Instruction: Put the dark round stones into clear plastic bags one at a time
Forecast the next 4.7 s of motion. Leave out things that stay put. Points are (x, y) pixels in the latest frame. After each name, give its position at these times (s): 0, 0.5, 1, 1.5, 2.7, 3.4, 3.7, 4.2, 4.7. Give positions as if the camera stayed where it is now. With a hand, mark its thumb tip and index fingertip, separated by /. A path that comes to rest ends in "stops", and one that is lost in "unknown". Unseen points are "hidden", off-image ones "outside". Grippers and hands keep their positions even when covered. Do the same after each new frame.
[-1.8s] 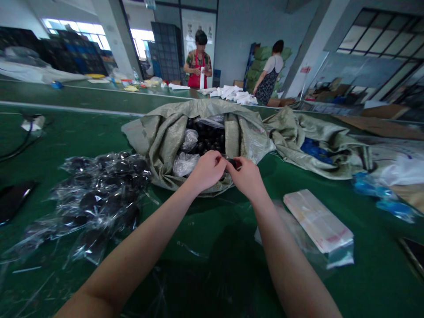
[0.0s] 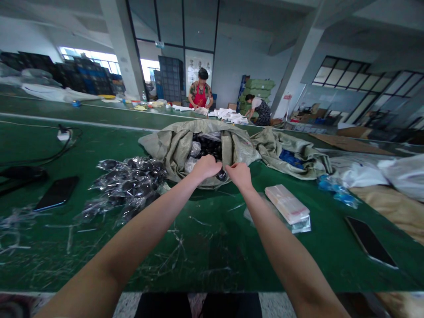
dark round stone: (221, 175) (220, 178) (216, 187) (210, 200) (212, 197) stops
small clear plastic bag: (221, 174) (220, 176) (216, 185) (211, 197) stops
left hand: (219, 164)/(216, 169) (219, 163)/(218, 169) (216, 170)/(216, 175) (214, 183)/(210, 188) (210, 192)/(206, 196) (209, 192)/(206, 195) (209, 193)/(207, 195) (210, 190)/(205, 193) (208, 187)/(207, 191)
right hand: (228, 167)/(228, 171) (229, 168)/(229, 171) (224, 179)/(224, 182) (219, 189)/(218, 192) (221, 189)/(219, 190) (218, 188)/(219, 188) (220, 186)/(219, 188) (221, 184)/(220, 185) (222, 183)/(221, 184)

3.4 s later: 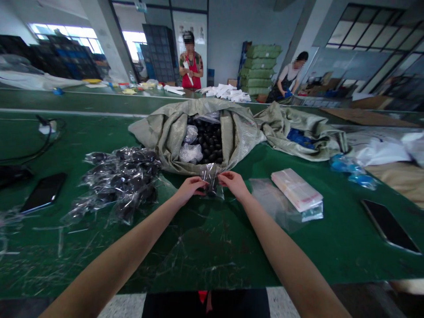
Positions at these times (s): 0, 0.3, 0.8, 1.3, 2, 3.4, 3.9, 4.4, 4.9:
dark round stone: (210, 185) (211, 187) (212, 189) (213, 187) (219, 186) stops
small clear plastic bag: (211, 181) (212, 183) (212, 185) (214, 184) (220, 184) (221, 181) (219, 180) (219, 180) (219, 183)
left hand: (208, 182)/(206, 185) (209, 183)/(206, 185) (209, 180)/(205, 183) (208, 176)/(206, 181) (225, 171)/(223, 173) (212, 180)/(211, 176) (212, 178)/(213, 181) stops
right hand: (219, 176)/(220, 176) (221, 175)/(220, 177) (222, 172)/(221, 173) (223, 171)/(222, 172) (226, 173)/(222, 173) (231, 170)/(231, 171) (228, 176)/(229, 174) (227, 179)/(227, 180) (226, 176)/(226, 179)

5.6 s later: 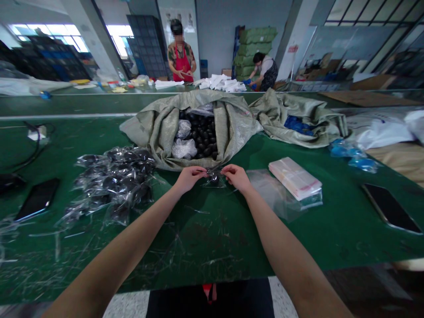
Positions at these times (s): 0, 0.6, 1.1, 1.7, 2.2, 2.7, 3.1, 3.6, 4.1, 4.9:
left hand: (208, 174)/(207, 172) (207, 173)/(207, 166) (203, 163)/(204, 175) (210, 173)/(207, 176) (209, 173)/(207, 177) (210, 172)/(207, 175) (212, 172)/(209, 176) (212, 172)/(209, 176) (210, 173)/(208, 177) (214, 178)/(211, 181)
right hand: (224, 173)/(222, 171) (228, 173)/(226, 171) (227, 173)/(226, 171) (228, 164)/(228, 166) (226, 167)/(230, 175) (225, 171)/(224, 175) (224, 164)/(228, 171) (226, 171)/(227, 171) (228, 170)/(228, 172) (225, 172)/(226, 174)

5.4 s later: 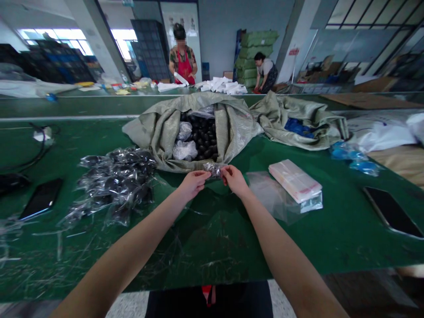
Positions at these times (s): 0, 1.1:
left hand: (212, 174)/(208, 176) (136, 155)/(137, 154)
right hand: (220, 169)/(223, 173) (207, 179)/(208, 181)

